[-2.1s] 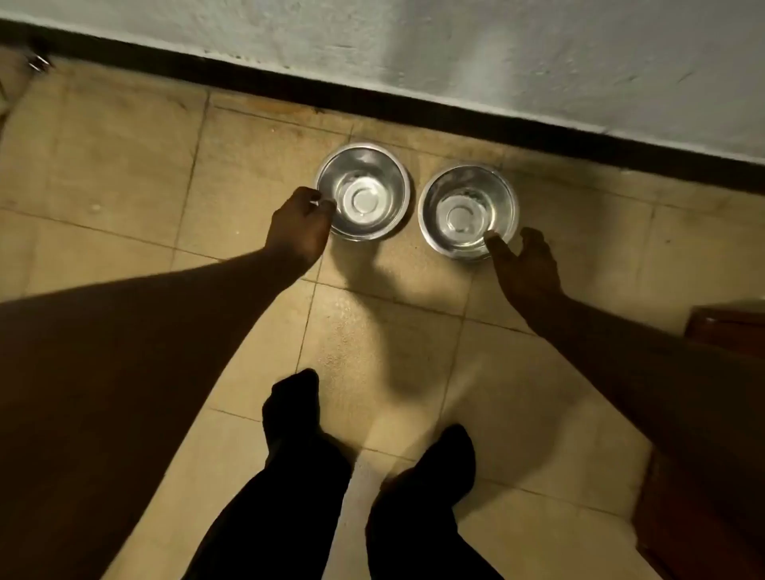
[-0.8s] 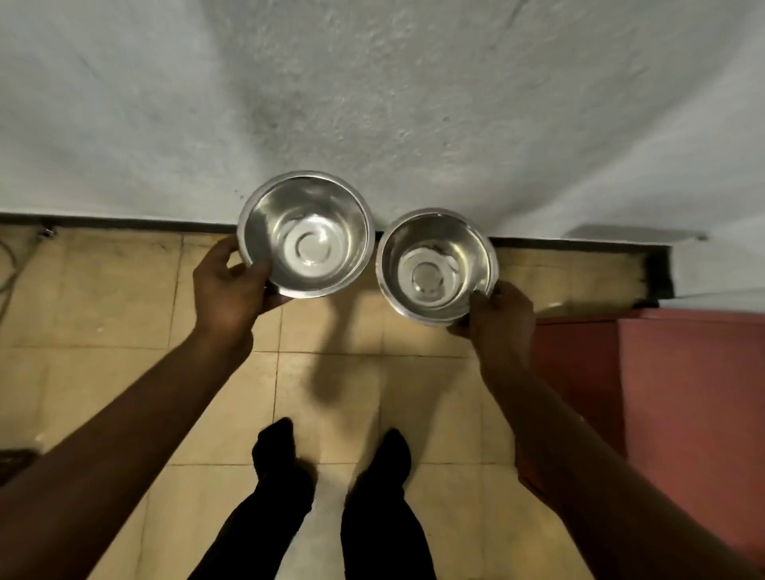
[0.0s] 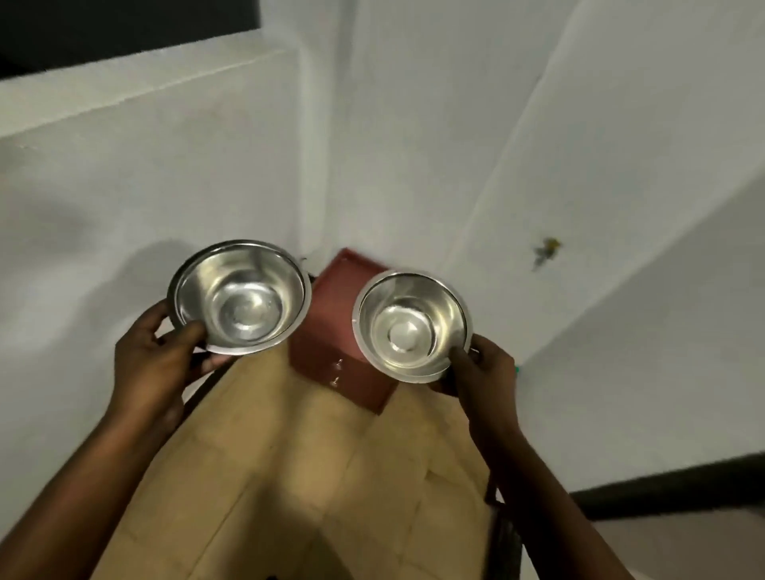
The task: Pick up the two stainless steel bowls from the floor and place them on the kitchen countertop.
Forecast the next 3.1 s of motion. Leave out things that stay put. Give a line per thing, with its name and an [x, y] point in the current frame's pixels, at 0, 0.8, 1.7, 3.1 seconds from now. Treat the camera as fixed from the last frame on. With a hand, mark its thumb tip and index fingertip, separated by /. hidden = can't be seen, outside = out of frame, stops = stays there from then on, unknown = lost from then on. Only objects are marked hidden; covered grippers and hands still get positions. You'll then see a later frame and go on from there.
stainless steel bowl: [239, 298] outside outside outside
stainless steel bowl: [412, 325] outside outside outside
left hand: [213, 334]/[212, 300] outside outside outside
right hand: [462, 360]/[452, 360] outside outside outside

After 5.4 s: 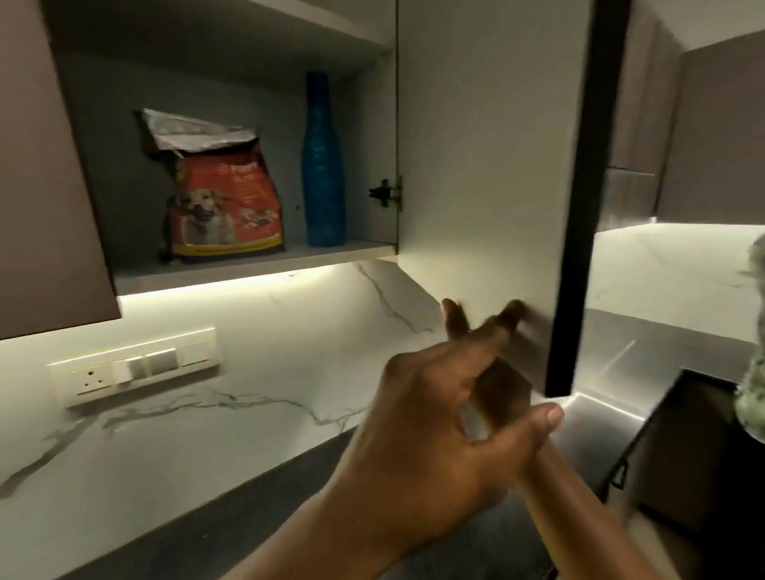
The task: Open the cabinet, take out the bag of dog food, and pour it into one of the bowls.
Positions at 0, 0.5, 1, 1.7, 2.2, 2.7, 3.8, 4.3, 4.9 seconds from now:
red dog food bag: [219, 189] [219, 189] [219, 189] [219, 189] [229, 184] [223, 291] outside outside outside
brown cabinet door with instruction sheet: [502, 167] [615, 146] [453, 144] stops
left hand: [567, 415]/[560, 322] [756, 429]/[701, 297] [492, 314]/[463, 236] [231, 215]/[156, 174] [232, 208]/[199, 189] [232, 347]/[192, 307] outside outside outside

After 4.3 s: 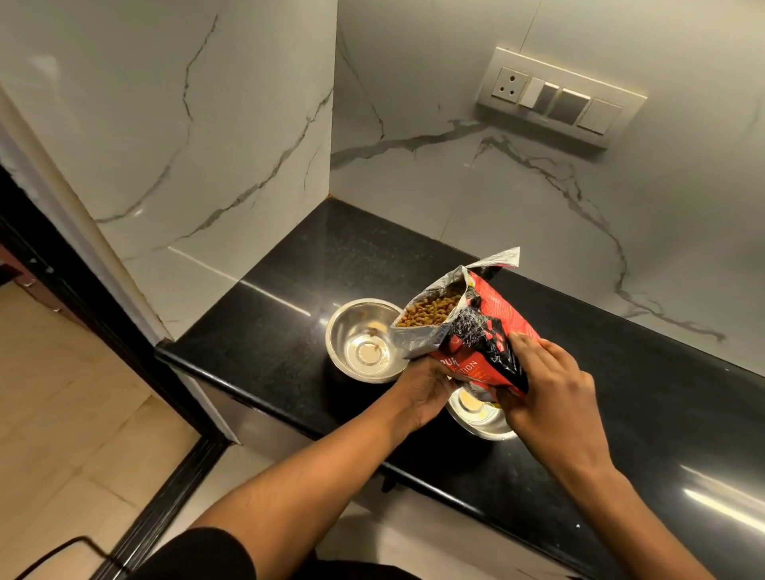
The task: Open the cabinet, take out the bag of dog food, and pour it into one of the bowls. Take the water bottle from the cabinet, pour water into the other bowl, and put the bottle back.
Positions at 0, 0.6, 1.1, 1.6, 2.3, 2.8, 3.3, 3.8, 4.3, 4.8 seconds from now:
red dog food bag: [469, 325] [462, 332] [460, 335] [454, 335] [459, 336] [480, 347] [573, 333] outside hidden outside
left hand: [464, 377]/[473, 343] [461, 383]/[469, 347] [458, 392]/[466, 355] [455, 389]/[464, 354] [459, 391]/[468, 358] [476, 396]/[475, 363] [543, 364]/[521, 279] outside unknown
right hand: [499, 398]/[517, 338] [497, 405]/[512, 343] [495, 406]/[506, 343] [495, 401]/[504, 339] [492, 401]/[508, 341] [495, 417]/[522, 358] [522, 397]/[562, 356] outside outside outside

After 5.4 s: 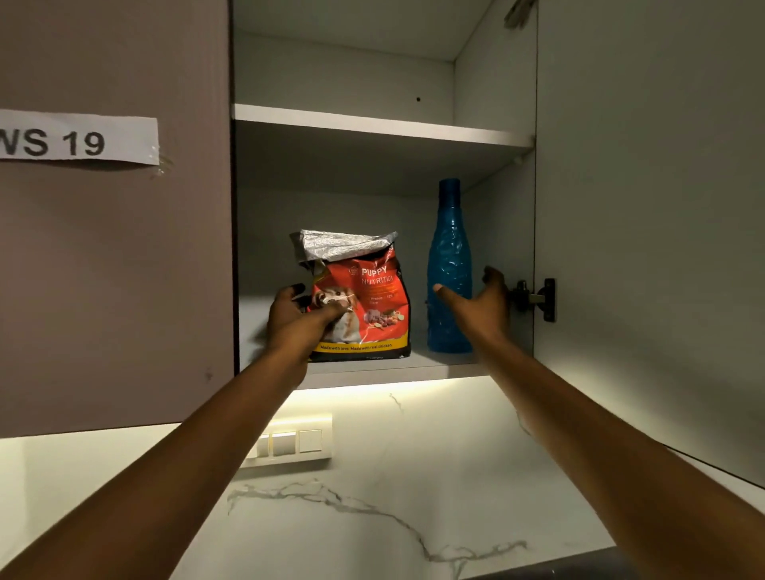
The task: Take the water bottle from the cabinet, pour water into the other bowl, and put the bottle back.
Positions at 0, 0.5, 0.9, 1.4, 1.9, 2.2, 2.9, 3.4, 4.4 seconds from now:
blue water bottle: [449, 270] [468, 268] [501, 371] outside outside outside outside outside outside
left hand: [346, 307]/[312, 289] [378, 294]/[360, 286] [461, 292]/[433, 270] outside/[360, 539] outside outside outside outside outside
right hand: [438, 288]/[482, 271] [437, 302]/[465, 284] [436, 369]/[464, 332] outside outside outside outside outside outside

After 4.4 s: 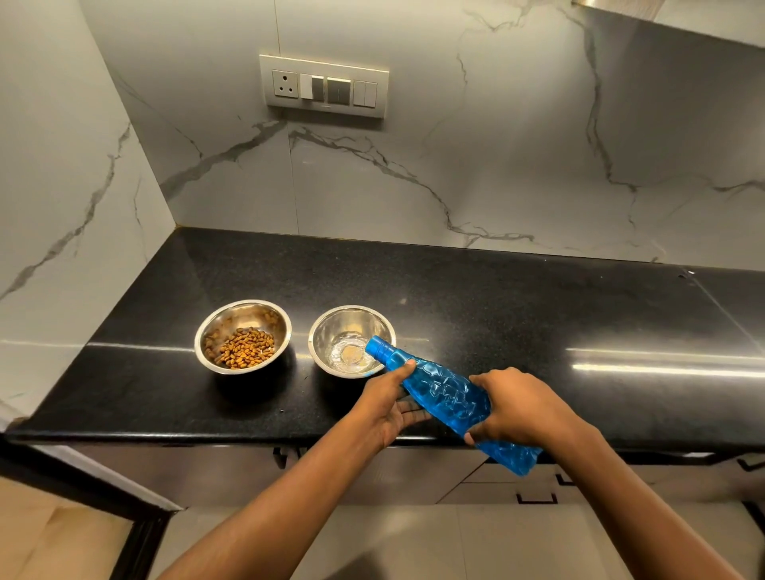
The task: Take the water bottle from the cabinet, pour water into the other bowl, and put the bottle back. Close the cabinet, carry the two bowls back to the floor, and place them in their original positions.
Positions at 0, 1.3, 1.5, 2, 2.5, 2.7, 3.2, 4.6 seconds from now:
blue water bottle: [449, 401] [441, 390] [434, 368] [438, 215] outside outside outside outside
left hand: [418, 367]/[418, 372] [412, 348]/[409, 354] [408, 321]/[401, 324] [440, 170]/[423, 158] outside outside outside unknown
right hand: [466, 439]/[466, 394] [451, 432]/[454, 385] [440, 413]/[443, 360] [422, 282]/[449, 223] outside outside outside unknown

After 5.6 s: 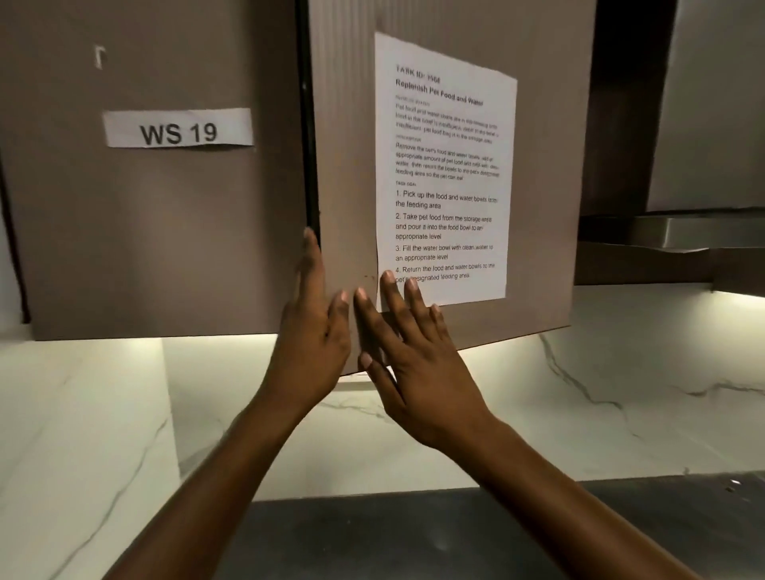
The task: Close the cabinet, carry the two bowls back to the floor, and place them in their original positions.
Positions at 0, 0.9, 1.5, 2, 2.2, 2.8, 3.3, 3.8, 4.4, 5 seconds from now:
brown cabinet door with instruction sheet: [448, 173] [436, 196] [418, 308] hidden hidden hidden hidden hidden hidden hidden
left hand: [350, 288]/[310, 226] [328, 299]/[311, 256] [304, 471]/[301, 427] outside outside outside outside unknown
right hand: [363, 351]/[368, 289] [337, 327]/[343, 279] [332, 466]/[342, 419] outside/[374, 565] outside outside outside outside outside outside

